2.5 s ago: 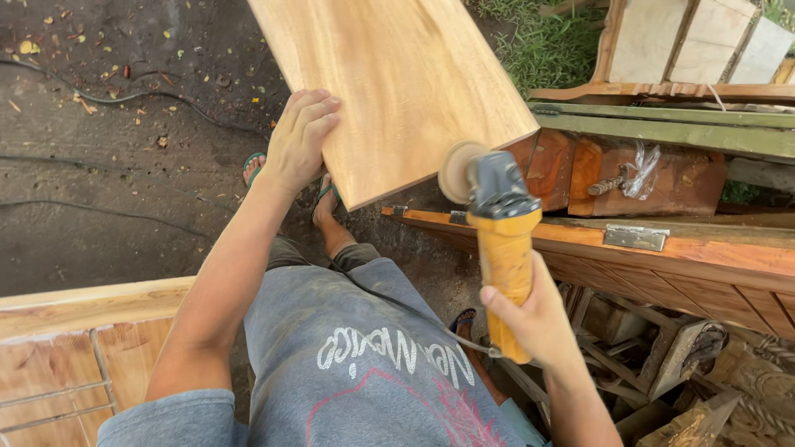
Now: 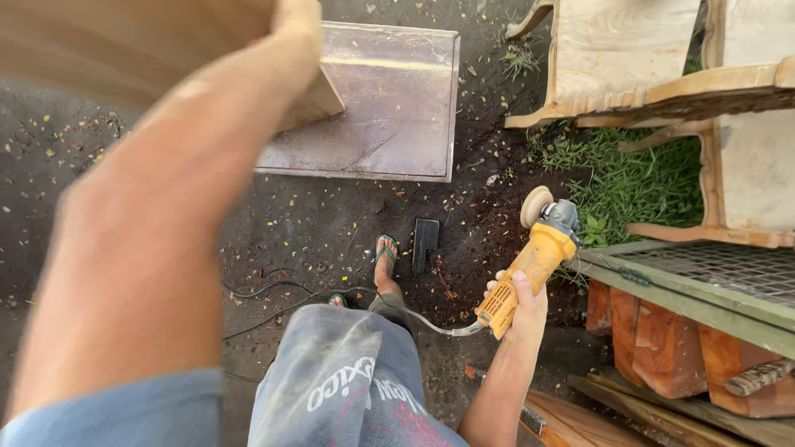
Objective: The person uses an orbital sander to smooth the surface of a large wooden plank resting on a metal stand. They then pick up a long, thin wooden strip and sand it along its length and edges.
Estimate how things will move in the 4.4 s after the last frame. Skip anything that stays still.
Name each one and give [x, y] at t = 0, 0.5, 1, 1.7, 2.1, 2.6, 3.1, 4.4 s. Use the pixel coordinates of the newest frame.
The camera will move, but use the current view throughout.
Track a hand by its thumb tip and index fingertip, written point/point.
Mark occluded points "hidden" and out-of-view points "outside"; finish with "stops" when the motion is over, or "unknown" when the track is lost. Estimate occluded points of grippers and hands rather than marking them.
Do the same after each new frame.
light wooden plank: hidden [228, 128] [277, 154] [217, 158] [215, 152] [275, 155] [286, 157] [323, 160]
yellow power sander: [534, 261] [549, 271] [535, 313] [341, 218] [323, 211] [338, 211] [431, 217] [461, 212]
right hand: [519, 275]/[522, 263] [533, 284]/[539, 271] [508, 331]/[526, 313] [321, 250]/[352, 221] [303, 242]/[336, 214] [319, 242]/[352, 214] [402, 240]/[427, 226] [440, 236]/[469, 220]

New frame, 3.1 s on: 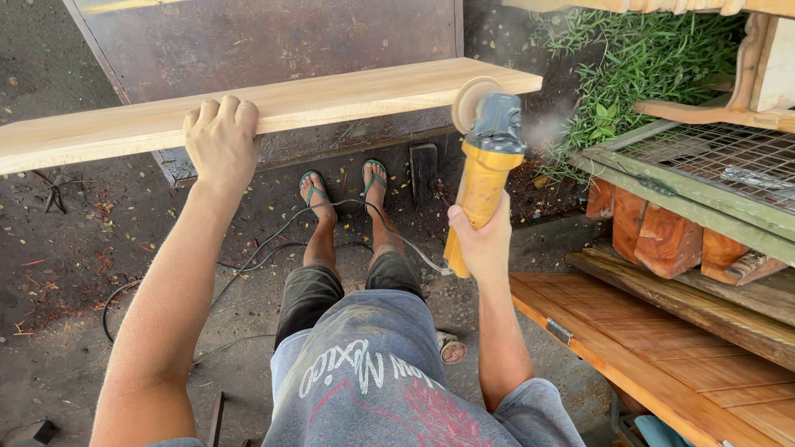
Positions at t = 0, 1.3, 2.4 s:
light wooden plank: [271, 108] [315, 96] [194, 118]
yellow power sander: [484, 174] [516, 156] [554, 182]
left hand: [249, 129]/[245, 120] [258, 129]/[255, 119] [253, 107]/[250, 103]
right hand: [452, 208]/[478, 183] [495, 193]/[525, 164] [518, 220]/[543, 181]

